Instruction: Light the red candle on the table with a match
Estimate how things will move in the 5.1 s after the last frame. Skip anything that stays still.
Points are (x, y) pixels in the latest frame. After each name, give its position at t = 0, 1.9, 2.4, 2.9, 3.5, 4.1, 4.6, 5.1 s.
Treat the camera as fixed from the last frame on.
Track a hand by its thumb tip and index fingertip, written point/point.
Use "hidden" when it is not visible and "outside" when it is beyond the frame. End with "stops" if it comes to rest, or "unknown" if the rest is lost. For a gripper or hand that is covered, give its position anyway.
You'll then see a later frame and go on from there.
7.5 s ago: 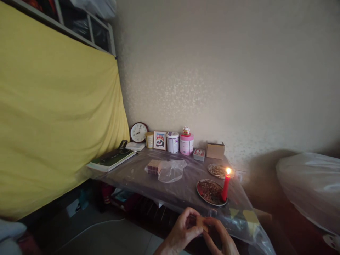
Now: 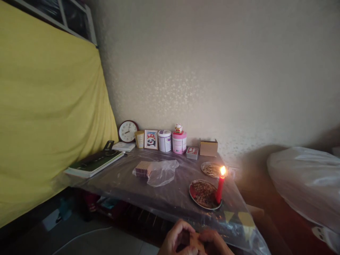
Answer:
small brown matchbox: (195, 241) hidden hidden (192, 230) (190, 230) (190, 229) (190, 227) (191, 227)

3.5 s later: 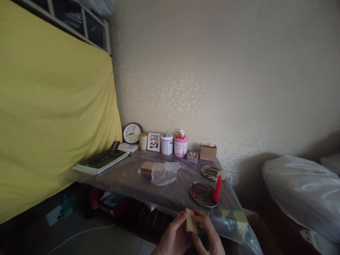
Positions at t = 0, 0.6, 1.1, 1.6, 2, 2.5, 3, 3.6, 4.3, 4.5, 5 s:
small brown matchbox: (191, 221) (191, 221) (191, 219) (193, 219) (190, 220) (193, 230) (194, 235) (191, 238) (191, 242) stops
left hand: (185, 213)/(191, 215) (186, 215)/(190, 213) (187, 216)/(192, 212) (188, 216)/(194, 211) (185, 215)/(191, 211) (188, 220)/(198, 225) (190, 225)/(199, 225) (189, 228)/(198, 226) (194, 235)/(201, 236) (193, 237)/(200, 233) (193, 238)/(199, 234)
right hand: (193, 233)/(192, 219) (194, 233)/(192, 220) (195, 230)/(192, 218) (196, 230)/(194, 215) (198, 226)/(196, 214) (204, 222)/(203, 227) (205, 221)/(206, 229) (202, 228)/(199, 232) (201, 239)/(201, 247) stops

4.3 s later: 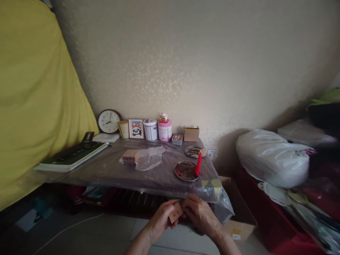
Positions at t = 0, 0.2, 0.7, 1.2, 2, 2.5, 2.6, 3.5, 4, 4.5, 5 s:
small brown matchbox: (176, 212) (176, 212) (177, 212) (175, 206) (178, 212) (177, 207) (177, 207) (172, 201) stops
left hand: (178, 206)/(184, 206) (177, 208)/(183, 203) (177, 208)/(183, 204) (174, 204)/(177, 192) (178, 208)/(183, 199) (176, 205)/(180, 193) (175, 205)/(179, 192) (171, 198)/(173, 185) stops
right hand: (185, 208)/(185, 213) (184, 208)/(184, 213) (185, 209)/(185, 214) (189, 200)/(187, 203) (188, 204)/(183, 206) (189, 197)/(187, 197) (188, 197)/(187, 197) (183, 200)/(183, 193) (175, 213)/(179, 191) stops

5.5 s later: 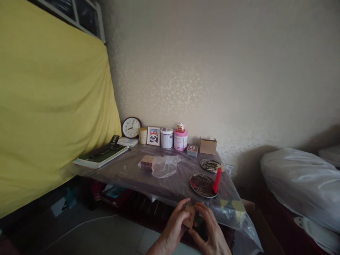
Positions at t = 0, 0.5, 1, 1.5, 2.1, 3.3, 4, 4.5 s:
small brown matchbox: (189, 217) (191, 215) (198, 211) (198, 214) (198, 217) (198, 220) (199, 219) (193, 208)
left hand: (188, 213)/(191, 199) (188, 209)/(191, 204) (192, 213)/(193, 203) (196, 222)/(196, 207) (197, 226)/(198, 212) (201, 229)/(200, 217) (200, 228)/(200, 214) (190, 211)/(192, 205)
right hand: (192, 229)/(194, 207) (196, 225)/(196, 209) (203, 219)/(202, 206) (203, 223)/(202, 208) (204, 225)/(203, 211) (205, 229)/(203, 213) (206, 229)/(203, 213) (221, 211)/(219, 205)

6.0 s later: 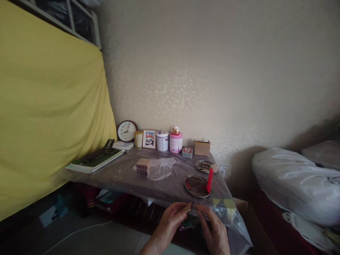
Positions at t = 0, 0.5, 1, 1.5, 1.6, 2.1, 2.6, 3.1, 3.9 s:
wooden match: (193, 208) (193, 208) (193, 208) (193, 208) (194, 210) (194, 206) (201, 202) (194, 204) (193, 204)
left hand: (186, 213)/(187, 206) (185, 210)/(186, 207) (185, 211)/(187, 207) (186, 212)/(187, 207) (186, 212)/(188, 207) (184, 206)/(187, 204) stops
right hand: (200, 215)/(196, 209) (199, 215)/(195, 210) (199, 215)/(195, 209) (199, 216)/(195, 210) (199, 216)/(195, 210) (200, 209)/(196, 205) (205, 205)/(202, 203) (199, 208)/(196, 206) (198, 210)/(195, 205)

